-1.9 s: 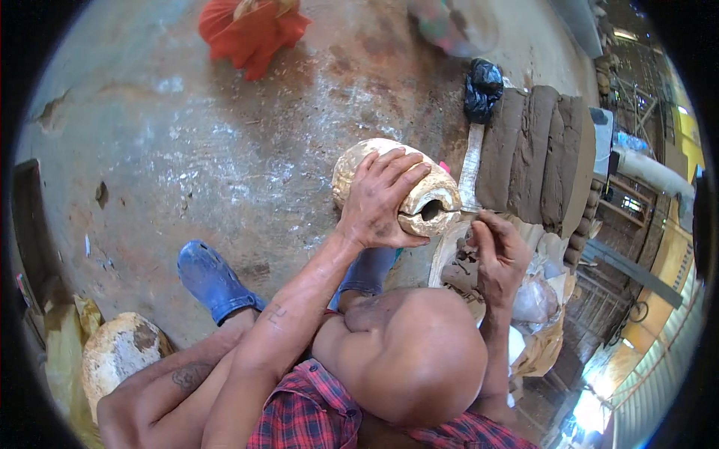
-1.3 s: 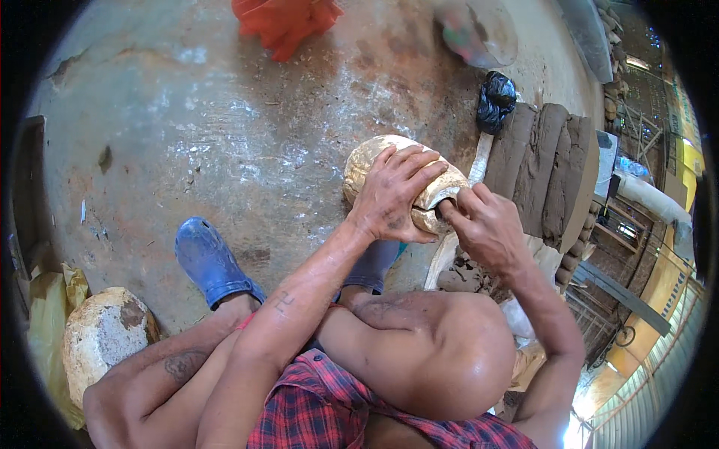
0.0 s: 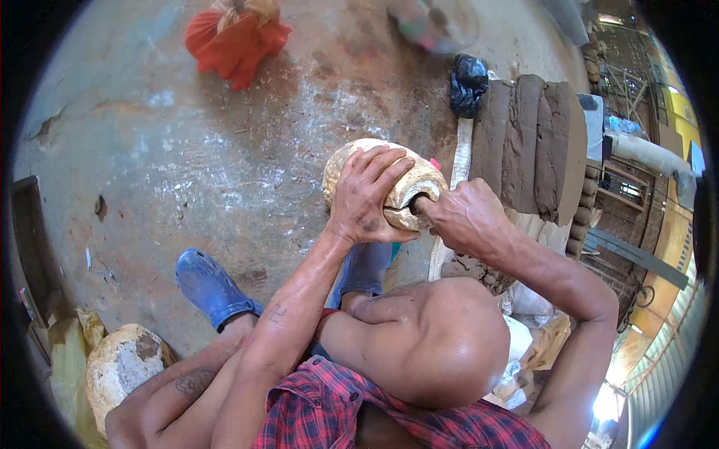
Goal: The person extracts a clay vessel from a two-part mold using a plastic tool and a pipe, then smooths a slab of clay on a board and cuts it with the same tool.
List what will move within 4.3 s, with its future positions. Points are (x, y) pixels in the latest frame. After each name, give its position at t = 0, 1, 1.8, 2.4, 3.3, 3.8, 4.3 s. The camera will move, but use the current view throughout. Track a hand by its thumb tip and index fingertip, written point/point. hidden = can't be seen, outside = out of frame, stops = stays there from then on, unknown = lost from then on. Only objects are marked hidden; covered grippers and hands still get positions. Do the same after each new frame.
plaster mold half: (385, 159) (395, 167) (406, 173) (407, 177) (416, 172) stops
plaster mold half: (407, 220) (412, 222) (429, 219) (441, 219) (441, 226) stops
left hand: (410, 230)/(413, 161) (410, 227)/(411, 161) (403, 224)/(407, 161) (399, 219)/(394, 159) (323, 273)/(306, 180) unknown
right hand: (441, 217)/(439, 212) (422, 240)/(430, 218) (389, 251)/(405, 223) (369, 239)/(391, 216) (499, 290)/(492, 295) (491, 410)/(485, 407) (564, 339)/(555, 350)

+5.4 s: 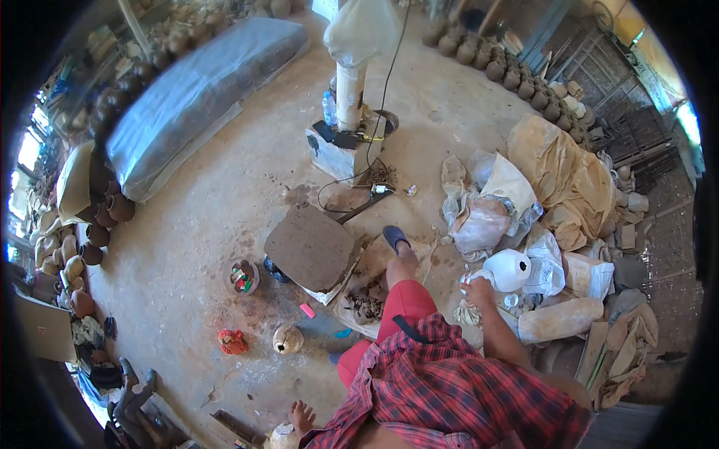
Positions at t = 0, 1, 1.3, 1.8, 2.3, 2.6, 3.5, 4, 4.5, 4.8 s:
white plastic pipe: hidden hidden hidden hidden hidden hidden (286, 129) (306, 345) (284, 391) (269, 344)
left hand: (301, 398)/(296, 396) (368, 40)/(364, 38) (406, 52)/(398, 39) (392, 46)/(387, 42) (372, 42)/(366, 39) (368, 36)/(361, 29) (285, 132)/(276, 127) (286, 352)/(290, 342) (280, 392)/(280, 388) (267, 376)/(264, 371)
right hand: (465, 288)/(471, 289) (421, 132)/(420, 129) (402, 60)/(385, 66) (396, 66)/(380, 72) (387, 60)/(377, 69) (379, 65)/(383, 69) (364, 124)/(361, 108) (337, 331)/(326, 323) (296, 395)/(287, 385) (272, 343)/(266, 338)

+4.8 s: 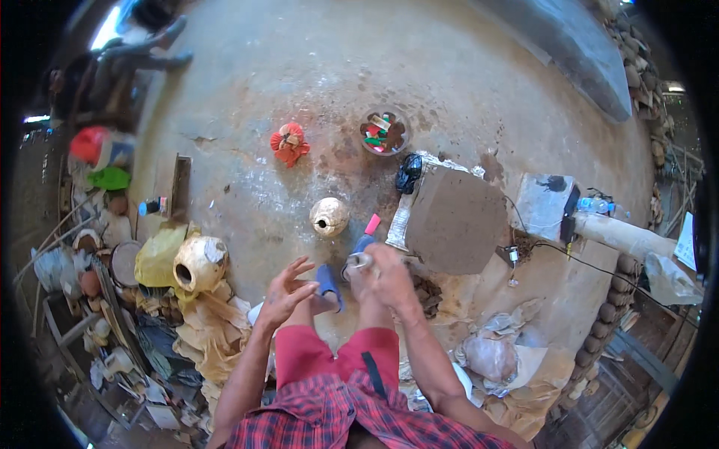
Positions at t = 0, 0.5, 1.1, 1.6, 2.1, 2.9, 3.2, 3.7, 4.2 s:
white plastic pipe: (359, 260) (404, 142) (400, 148) (400, 156) (348, 173) (325, 220) (311, 248) (315, 235) (313, 231)
left hand: (312, 285)/(307, 263) (287, 253)/(282, 240) (269, 219)/(270, 208) (310, 178)/(311, 170) (346, 137)/(352, 135) (328, 209)/(351, 197) (324, 243)/(331, 206) (331, 237)/(331, 209) (331, 237)/(332, 211)
right hand: (363, 266)/(366, 253) (401, 150)/(409, 142) (406, 151)/(412, 154) (401, 166)/(405, 168) (353, 195)/(359, 187) (320, 226)/(331, 217) (307, 261)/(317, 250) (308, 235)/(317, 235) (310, 229)/(317, 231)

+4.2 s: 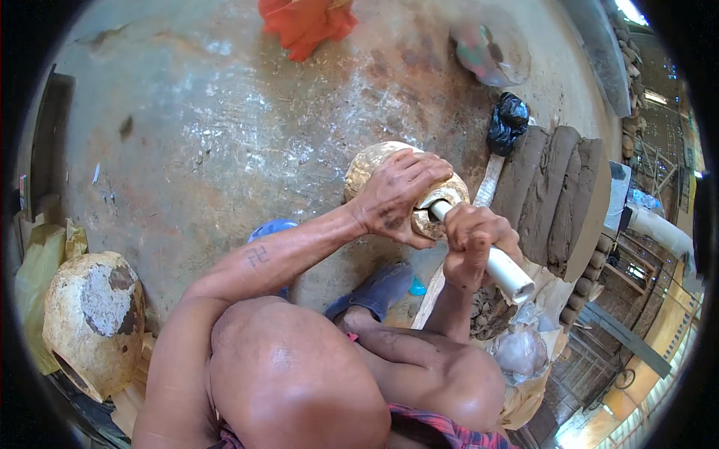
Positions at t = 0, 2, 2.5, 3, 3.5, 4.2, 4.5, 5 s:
plaster mold half: (399, 171) (393, 172) (399, 171) (402, 172) (413, 173) (430, 182) (429, 183) (423, 181)
white plastic pipe: (474, 241) (473, 230) (478, 229) (483, 234) (499, 236) (503, 148) (474, 136) (486, 141)
left hand: (429, 239)/(448, 174) (434, 234)/(448, 174) (433, 234)/(451, 174) (436, 234)/(454, 173) (434, 234)/(456, 174) (391, 226)/(399, 166) (381, 209)/(396, 182) (380, 210)/(404, 180)
right hand: (482, 238)/(474, 241) (487, 207)/(469, 218) (486, 209)/(470, 218) (495, 216)/(475, 221) (528, 237)/(498, 233) (490, 144)/(505, 137) (472, 153)/(468, 138) (450, 218)/(474, 178)

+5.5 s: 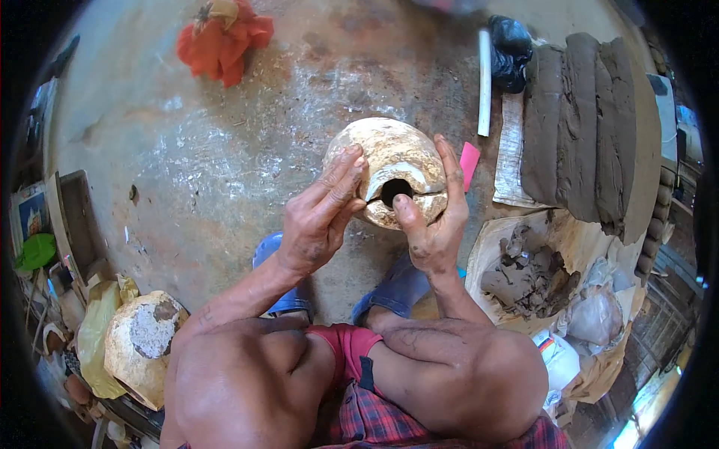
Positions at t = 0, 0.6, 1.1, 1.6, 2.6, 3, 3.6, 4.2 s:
plaster mold half: (385, 157) (383, 156) (386, 154) (382, 157) (322, 48) (319, 39) stops
clay vessel: hidden (403, 194) (403, 194) (403, 194) (403, 194) (403, 194) (424, 202) (415, 196)
left hand: (362, 203)/(364, 160) (367, 194)/(369, 153) (358, 191)/(333, 130) (356, 197)/(330, 138) (285, 42)/(284, 42) (259, 48)/(269, 63) (350, 226)/(339, 195) (349, 221)/(340, 193)
right hand: (399, 199)/(440, 144) (407, 199)/(444, 142) (446, 180)/(454, 133) (451, 127)/(412, 121) (375, 29)/(381, 32) (374, 90)/(380, 95) (353, 197)/(349, 186) (347, 197)/(350, 184)

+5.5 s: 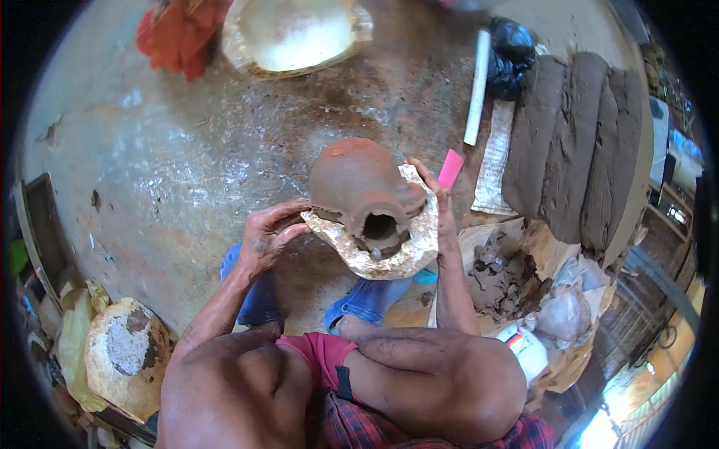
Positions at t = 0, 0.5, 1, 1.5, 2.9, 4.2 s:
plaster mold half: (380, 249) (354, 266) (374, 282) (374, 282) (374, 282) (262, 309)
left hand: (306, 229)/(306, 204) (292, 257)/(295, 237) (342, 239)/(315, 153) (361, 240)/(319, 164) (373, 236)/(320, 149) (199, 283)/(223, 240)
right hand: (448, 190)/(411, 162) (422, 231)/(400, 209) (410, 230)/(430, 179) (385, 236)/(377, 182) (394, 236)/(383, 173) (293, 344)/(300, 300)

